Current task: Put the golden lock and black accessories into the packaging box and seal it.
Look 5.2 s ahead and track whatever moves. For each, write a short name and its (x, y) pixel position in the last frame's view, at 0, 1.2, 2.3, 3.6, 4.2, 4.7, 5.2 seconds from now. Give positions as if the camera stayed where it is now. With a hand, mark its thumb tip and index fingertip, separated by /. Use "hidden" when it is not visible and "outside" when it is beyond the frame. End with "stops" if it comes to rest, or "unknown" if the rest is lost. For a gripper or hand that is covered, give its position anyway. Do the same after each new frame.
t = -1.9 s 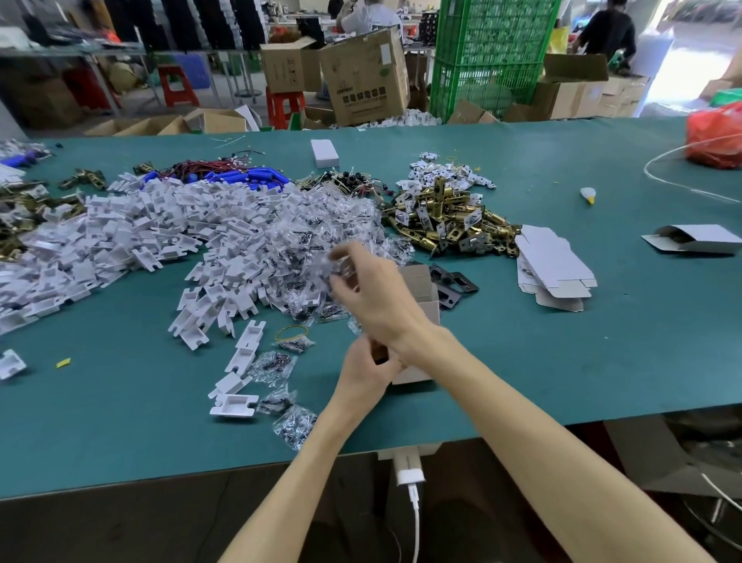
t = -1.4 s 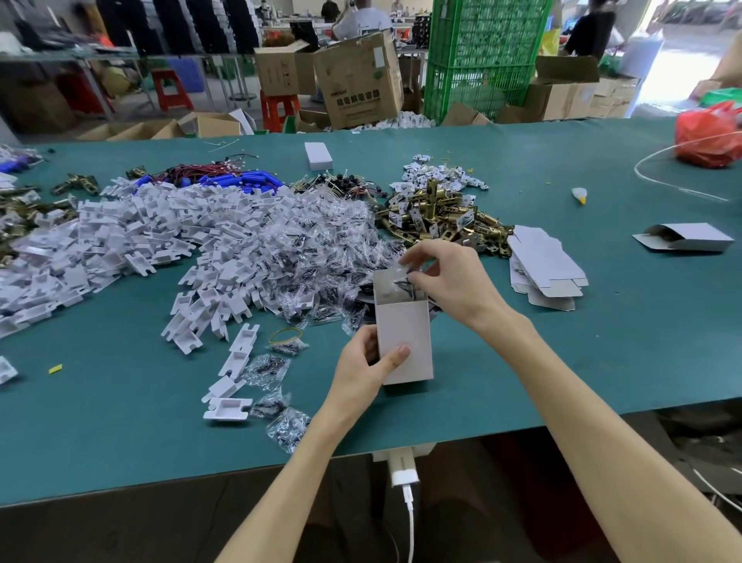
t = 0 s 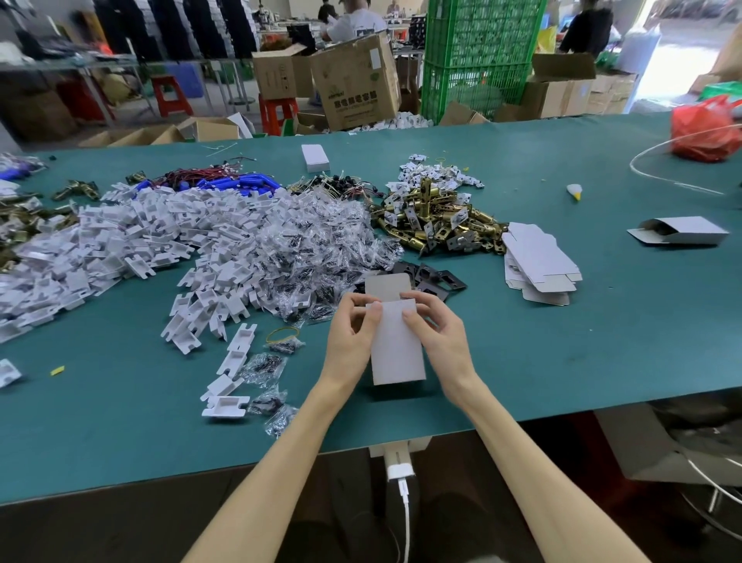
white cardboard packaging box: (395, 337) (400, 356) (403, 360) (401, 368) (402, 376) stops
left hand: (377, 302)/(375, 306) (378, 315)/(372, 307) (379, 319)/(391, 320) (378, 317)/(382, 323) (381, 324)/(386, 327) (381, 329)/(385, 325) (384, 332)/(383, 332)
right hand: (404, 308)/(404, 297) (405, 318)/(412, 302) (409, 322)/(401, 318) (401, 322)/(400, 322) (408, 317)/(399, 333) (406, 323)/(399, 329) (407, 327)/(398, 329)

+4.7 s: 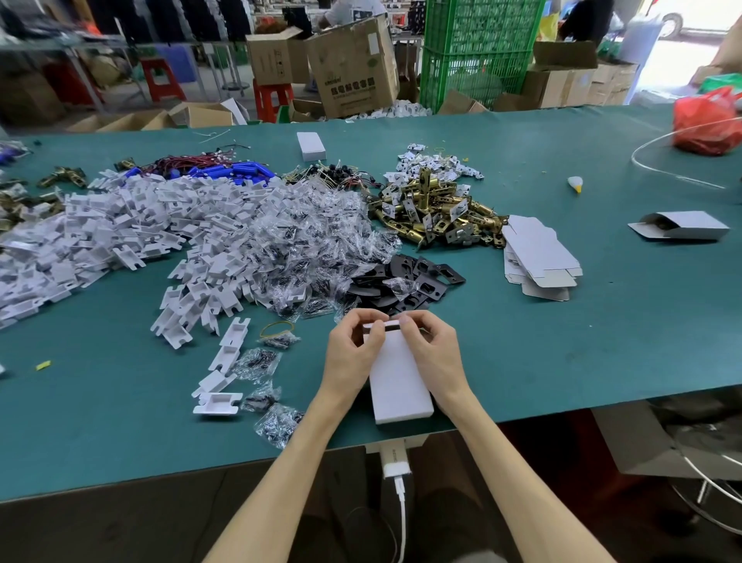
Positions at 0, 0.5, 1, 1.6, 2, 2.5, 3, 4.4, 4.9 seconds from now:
white cardboard packaging box: (399, 374) (398, 375) (398, 374) (393, 363) (391, 364) (390, 364) (389, 364) (400, 356) (418, 370)
left hand: (378, 324)/(382, 320) (381, 328)/(379, 327) (383, 324)/(379, 330) (391, 313)/(388, 318) (390, 314)/(388, 320) (389, 314)/(385, 320) (389, 313)/(382, 320) (377, 323)/(388, 316) unknown
right hand: (403, 318)/(397, 325) (405, 322)/(396, 324) (401, 317)/(397, 320) (402, 331)/(408, 314) (406, 329)/(409, 319) (402, 324)/(406, 326) (403, 325)/(405, 324) (418, 318)/(412, 313) unknown

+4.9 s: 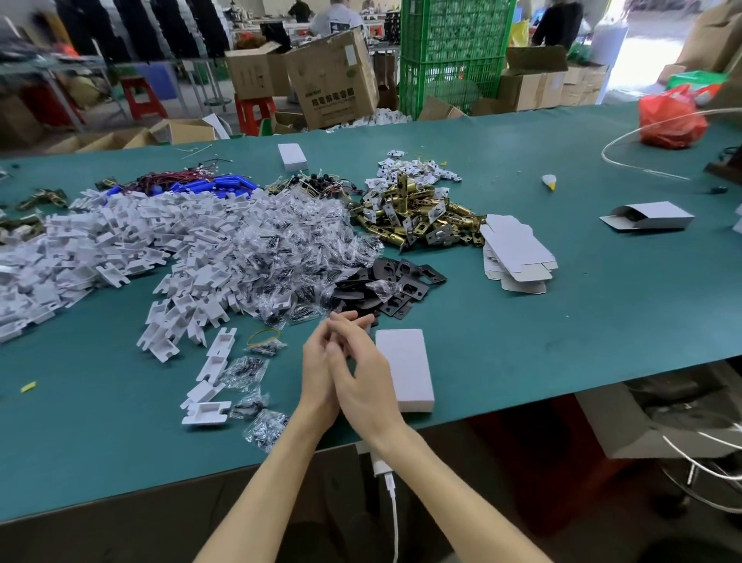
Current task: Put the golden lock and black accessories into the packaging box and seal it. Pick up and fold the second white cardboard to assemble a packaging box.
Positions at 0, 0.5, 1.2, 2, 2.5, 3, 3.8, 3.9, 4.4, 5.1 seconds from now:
white cardboard packaging box: (406, 369) (418, 363) (551, 316) (544, 315) stops
white cardboard packaging box: (518, 245) (518, 245) (518, 245) (503, 231) (359, 309) (329, 314) (350, 317) (349, 318) (337, 325) (324, 333)

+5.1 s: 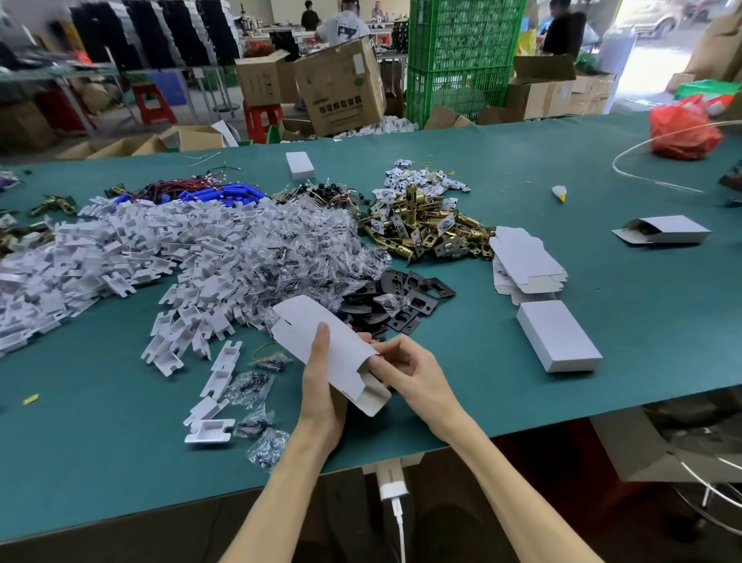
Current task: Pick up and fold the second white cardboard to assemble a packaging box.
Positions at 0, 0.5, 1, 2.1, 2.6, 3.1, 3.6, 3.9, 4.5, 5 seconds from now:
white cardboard packaging box: (332, 351) (345, 335) (361, 330) (373, 343) (373, 354) (374, 371) (382, 343) (380, 343) (372, 362) (380, 386)
left hand: (333, 324)/(365, 338) (326, 306)/(354, 323) (359, 303)/(378, 329) (344, 326)/(356, 348) (360, 336)/(369, 343) (354, 334)/(361, 344) (361, 337)/(373, 348) (361, 337)/(372, 349) (363, 338)/(349, 301) (365, 337)/(365, 328)
right hand: (370, 357)/(373, 357) (365, 357)/(360, 318) (380, 341)/(375, 316) (383, 343)/(393, 316) (390, 344)/(399, 319) (396, 342)/(387, 345) (401, 341)/(402, 328) (392, 338)/(412, 304) (397, 332)/(399, 314) (396, 339)/(389, 329)

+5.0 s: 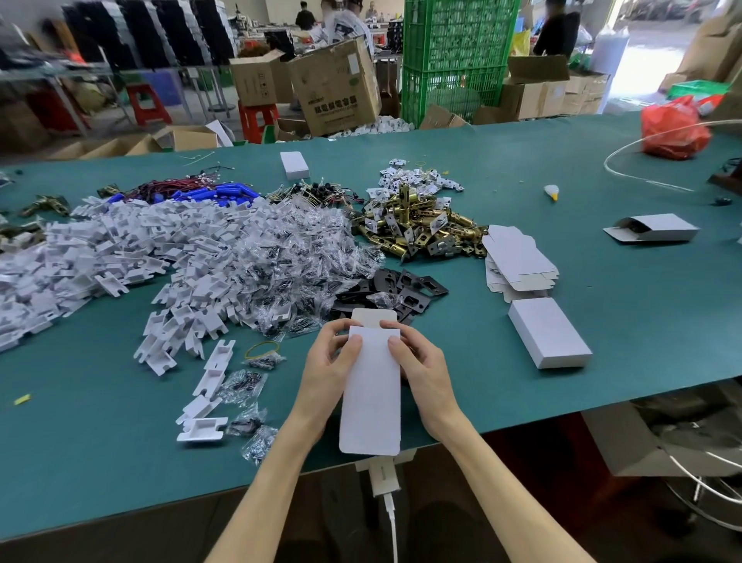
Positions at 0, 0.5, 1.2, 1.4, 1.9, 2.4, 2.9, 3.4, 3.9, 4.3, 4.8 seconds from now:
white cardboard packaging box: (372, 383) (383, 394) (388, 407) (386, 410) (389, 417) (391, 400) (392, 405) (395, 402) (396, 399) (396, 396) (377, 317)
left hand: (357, 335)/(358, 326) (360, 339)/(357, 344) (363, 332)/(365, 342) (364, 338)/(369, 344) (368, 348)/(371, 350) (359, 338)/(357, 348) (364, 343)/(349, 351) (369, 338)/(380, 336) (373, 340)/(385, 335) (362, 329)/(381, 332) (367, 360)/(365, 333)
right hand: (388, 337)/(382, 327) (393, 335)/(381, 337) (387, 337)/(384, 345) (387, 336)/(383, 348) (387, 346)/(379, 347) (385, 350)/(386, 339) (381, 354)/(384, 348) (387, 353)/(386, 348) (391, 349)/(392, 336) (395, 346)/(390, 334) (408, 326)/(385, 334)

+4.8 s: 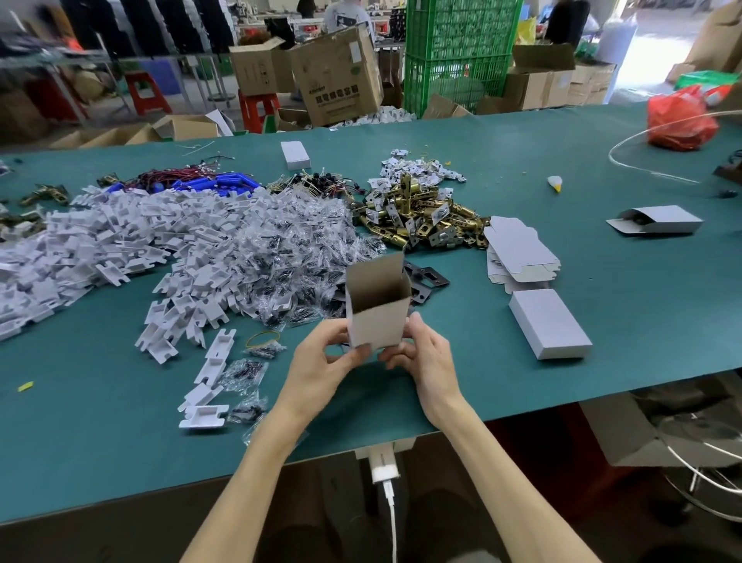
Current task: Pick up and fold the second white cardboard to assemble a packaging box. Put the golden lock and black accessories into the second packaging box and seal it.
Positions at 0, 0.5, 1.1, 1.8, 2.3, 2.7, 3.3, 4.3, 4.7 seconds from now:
white cardboard packaging box: (378, 306) (362, 302) (351, 319) (361, 322) (363, 322) (362, 321) (362, 322) (372, 322) (372, 322)
golden lock latch: hidden hidden hidden hidden hidden (425, 231) (416, 238) (368, 277) (367, 282)
left hand: (367, 349)/(366, 323) (353, 322)/(352, 315) (334, 318)/(342, 328) (343, 318)/(353, 330) (345, 317)/(354, 329) (346, 318)/(355, 330) (346, 319)/(354, 328) (356, 319)/(356, 312) (360, 322)/(358, 312)
right hand: (409, 317)/(385, 324) (384, 330)/(381, 332) (385, 322)/(384, 319) (420, 218)/(440, 203) (409, 241)/(434, 225) (420, 241)/(435, 237) (402, 247)/(409, 248) (352, 290)/(359, 279) (362, 282)/(360, 285)

